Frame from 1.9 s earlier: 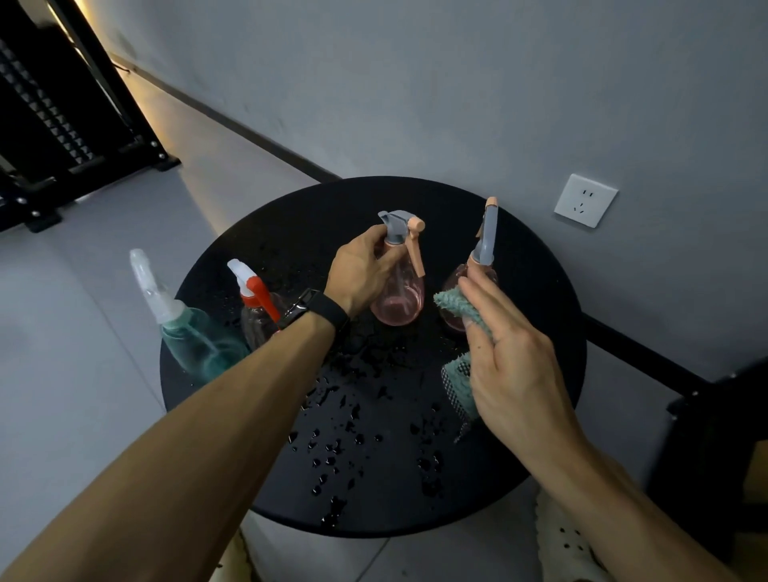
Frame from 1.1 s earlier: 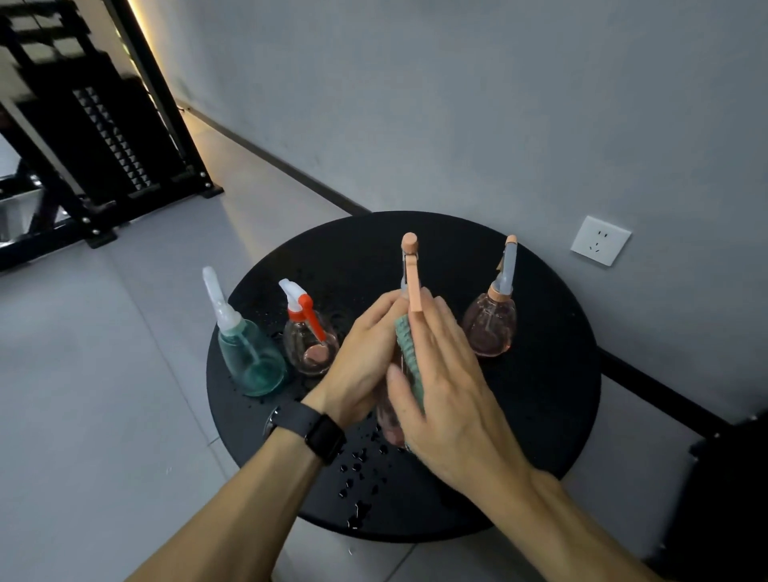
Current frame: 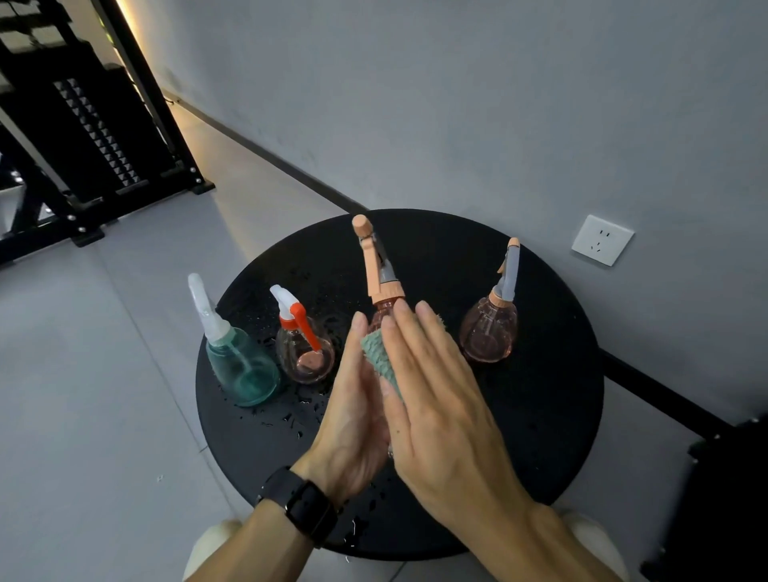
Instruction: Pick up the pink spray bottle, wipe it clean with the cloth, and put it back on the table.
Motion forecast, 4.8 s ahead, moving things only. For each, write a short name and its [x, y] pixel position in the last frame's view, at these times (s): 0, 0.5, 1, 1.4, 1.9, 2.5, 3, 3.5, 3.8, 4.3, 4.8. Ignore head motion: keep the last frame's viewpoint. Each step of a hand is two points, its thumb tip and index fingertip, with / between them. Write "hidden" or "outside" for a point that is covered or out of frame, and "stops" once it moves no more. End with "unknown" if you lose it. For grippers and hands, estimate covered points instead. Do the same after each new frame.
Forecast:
pink spray bottle: [391, 354] [410, 361] [380, 346] [404, 357] [381, 351] [383, 354] [364, 344] [378, 350] [375, 344] [390, 352] [368, 341]
green cleaning cloth: [383, 359] [410, 351] [388, 363] [402, 361] [387, 363] [391, 358] [377, 364] [389, 359] [390, 356] [407, 352] [389, 358]
left hand: [363, 320]/[433, 331] [399, 336]/[440, 321] [366, 309]/[422, 312] [384, 321]/[439, 324] [366, 308]/[416, 311] [378, 319]/[424, 324] [356, 306]/[409, 316] [373, 307]/[422, 313] [373, 310]/[417, 305] [384, 314]/[429, 312] [367, 304]/[408, 306]
right hand: [391, 373]/[392, 313] [390, 348]/[404, 288] [389, 355]/[395, 290] [400, 330]/[401, 270] [387, 354]/[394, 291] [387, 332]/[388, 272] [373, 344]/[378, 279] [379, 332]/[383, 271] [365, 347]/[389, 272] [387, 327]/[393, 265] [371, 345]/[382, 275]

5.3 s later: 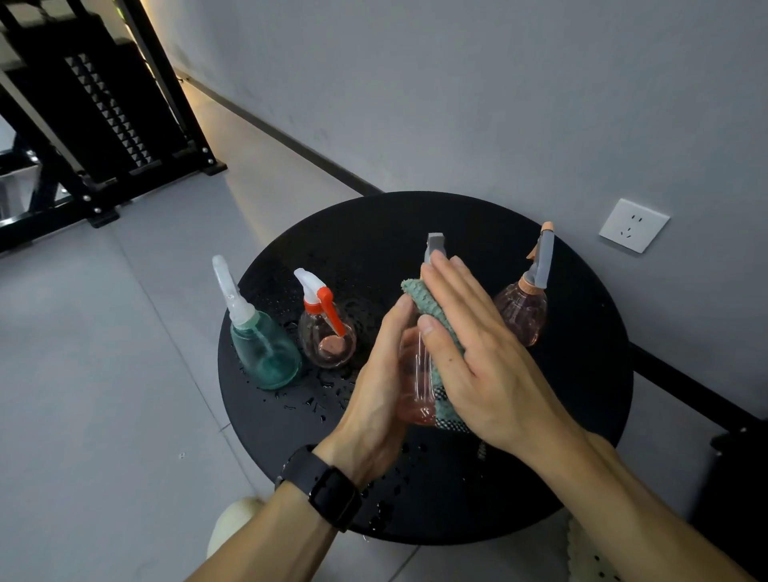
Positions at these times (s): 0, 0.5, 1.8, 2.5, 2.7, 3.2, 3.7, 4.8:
pink spray bottle: [421, 342] [400, 325] [417, 337] [395, 326] [415, 337] [424, 333] [419, 322] [399, 338]
green cleaning cloth: [440, 346] [427, 347] [438, 349] [414, 348] [441, 348] [451, 341] [441, 339] [426, 351]
left hand: [411, 296]/[463, 305] [396, 289]/[442, 303] [409, 297]/[464, 317] [391, 280]/[429, 296] [409, 296]/[457, 321] [417, 296]/[460, 301] [409, 286]/[455, 293] [397, 310]/[439, 334]
right hand: [424, 316]/[425, 254] [414, 326]/[416, 260] [419, 315]/[416, 253] [401, 336]/[400, 270] [420, 314]/[414, 256] [434, 315]/[430, 253] [427, 316]/[429, 263] [419, 309]/[417, 262]

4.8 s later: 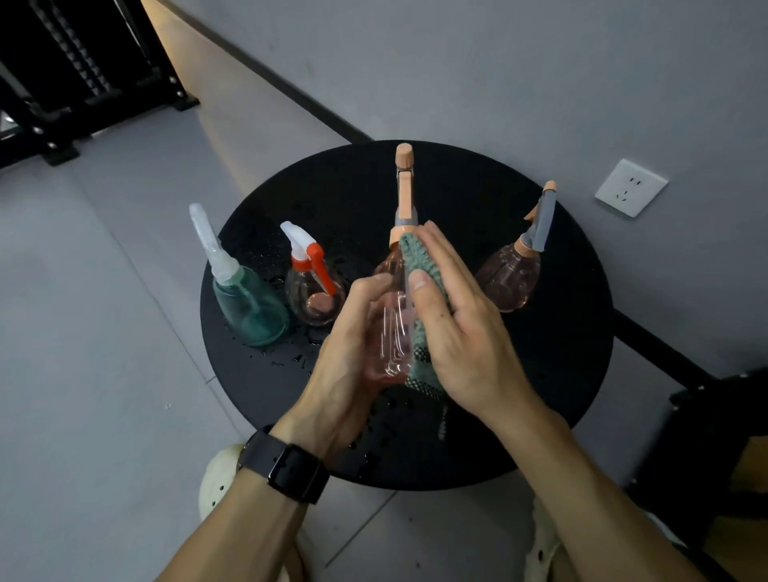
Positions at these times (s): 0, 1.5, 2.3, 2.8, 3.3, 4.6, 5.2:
pink spray bottle: [395, 300] [410, 307] [419, 297] [402, 306] [413, 308] [469, 365] [456, 357]
green cleaning cloth: [422, 314] [448, 326] [399, 316] [418, 297] [438, 314] [482, 276] [446, 291]
left hand: [395, 272]/[435, 297] [391, 263]/[459, 284] [390, 278]/[455, 291] [390, 284]/[450, 278] [416, 272]/[468, 283] [499, 384]/[495, 330] [491, 369]/[479, 319]
right hand: [418, 270]/[417, 220] [457, 272]/[456, 219] [392, 354]/[376, 289] [406, 317]/[423, 242] [438, 303]/[459, 231] [488, 248]/[493, 184] [465, 302]/[443, 228]

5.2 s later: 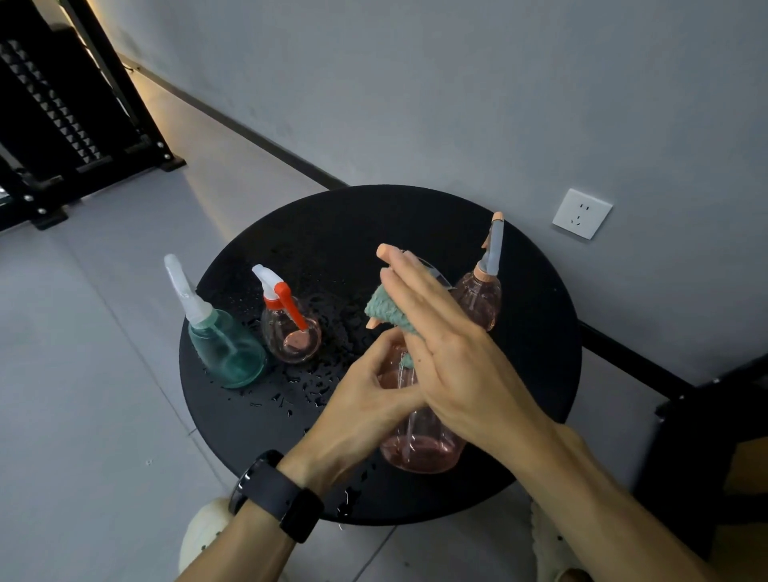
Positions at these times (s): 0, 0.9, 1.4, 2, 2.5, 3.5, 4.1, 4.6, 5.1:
pink spray bottle: [415, 378] [415, 383] [416, 386] [413, 387] [389, 387] [396, 385] [365, 368] [372, 343] [362, 330]
green cleaning cloth: [396, 316] [453, 318] [411, 294] [415, 304] [408, 316] [383, 316] [414, 347] [455, 330] [459, 341]
left hand: [447, 387]/[434, 340] [452, 388]/[441, 347] [436, 350]/[441, 338] [413, 322]/[422, 327] [414, 327]/[411, 328] [387, 326]/[409, 345] [337, 306]/[370, 302] [373, 299]/[375, 289] [366, 304]/[356, 301]
right hand: [416, 325]/[388, 259] [447, 284]/[427, 237] [435, 309]/[410, 238] [434, 308]/[409, 256] [416, 297]/[387, 238] [395, 314]/[374, 252] [427, 338]/[403, 279] [461, 312]/[450, 253] [463, 325]/[451, 272]

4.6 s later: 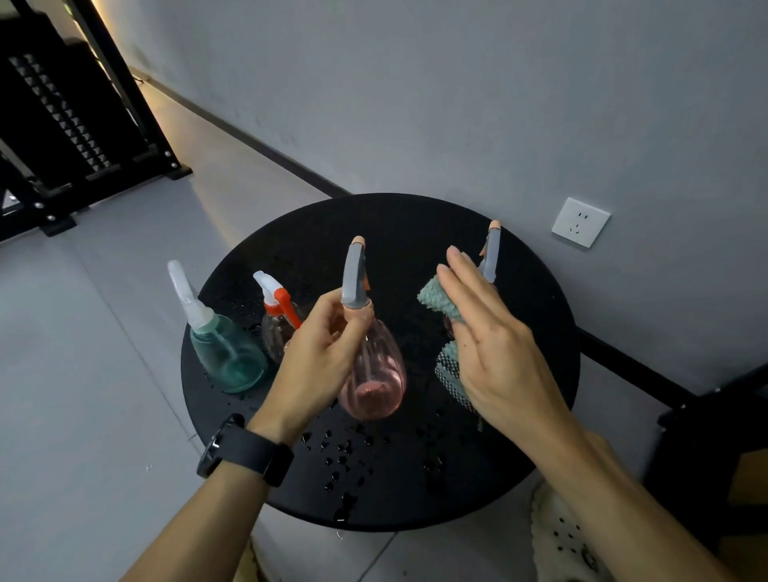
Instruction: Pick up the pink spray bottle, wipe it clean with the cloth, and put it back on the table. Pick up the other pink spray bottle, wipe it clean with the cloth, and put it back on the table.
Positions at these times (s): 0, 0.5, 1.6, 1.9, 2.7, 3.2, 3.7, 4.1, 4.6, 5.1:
pink spray bottle: [368, 348] [360, 336] [351, 325] [343, 324] stops
pink spray bottle: [484, 282] [484, 282] [484, 282] [484, 282] [482, 300] [461, 323] [378, 359] [381, 331] [378, 324] [383, 322]
green cleaning cloth: [450, 336] [454, 347] [439, 351] [451, 350] [559, 328] [498, 331] [371, 376] [376, 353] [372, 341] [370, 359]
left hand: [370, 305]/[372, 295] [364, 310]/[354, 307] [346, 281]/[345, 260] [378, 277]/[364, 236] [496, 280]/[486, 266] [475, 271]/[475, 271] [395, 296]/[408, 298] [372, 275]/[410, 288] [367, 302]/[408, 314] [370, 286]/[405, 308]
right hand: [456, 319]/[445, 261] [458, 332]/[447, 279] [445, 338]/[431, 288] [457, 337]/[446, 283] [579, 303]/[580, 254] [508, 321]/[504, 266] [356, 406]/[370, 312] [361, 385]/[385, 286] [348, 366]/[370, 266] [379, 343]/[390, 283]

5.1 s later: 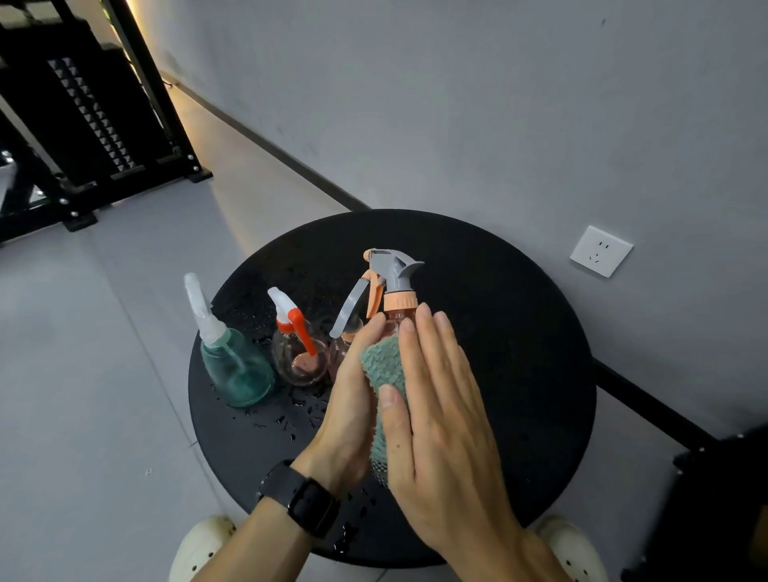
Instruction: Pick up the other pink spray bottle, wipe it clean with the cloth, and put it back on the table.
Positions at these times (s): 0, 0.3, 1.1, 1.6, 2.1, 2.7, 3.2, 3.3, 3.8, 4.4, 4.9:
pink spray bottle: [400, 358] [431, 377] [441, 377] [439, 375] [435, 373] [412, 375] [411, 361] [411, 358] [409, 239] hidden hidden
green cleaning cloth: [384, 396] [421, 413] [438, 414] [440, 409] [442, 403] [426, 408] [410, 393] [410, 389] [389, 302] hidden hidden
left hand: [388, 317]/[423, 344] [418, 341]/[461, 345] [438, 351]/[464, 359] [430, 345]/[475, 343] [423, 344]/[459, 341] [405, 336]/[450, 345] [400, 325]/[444, 325] [396, 319]/[444, 317] [380, 180]/[483, 176] unknown
right hand: [395, 381]/[408, 317] [424, 365]/[440, 298] [420, 381]/[449, 309] [433, 364]/[442, 303] [428, 363]/[443, 301] [409, 378]/[430, 308] [395, 348]/[415, 273] [389, 340]/[411, 260] [338, 187]/[395, 28] unknown

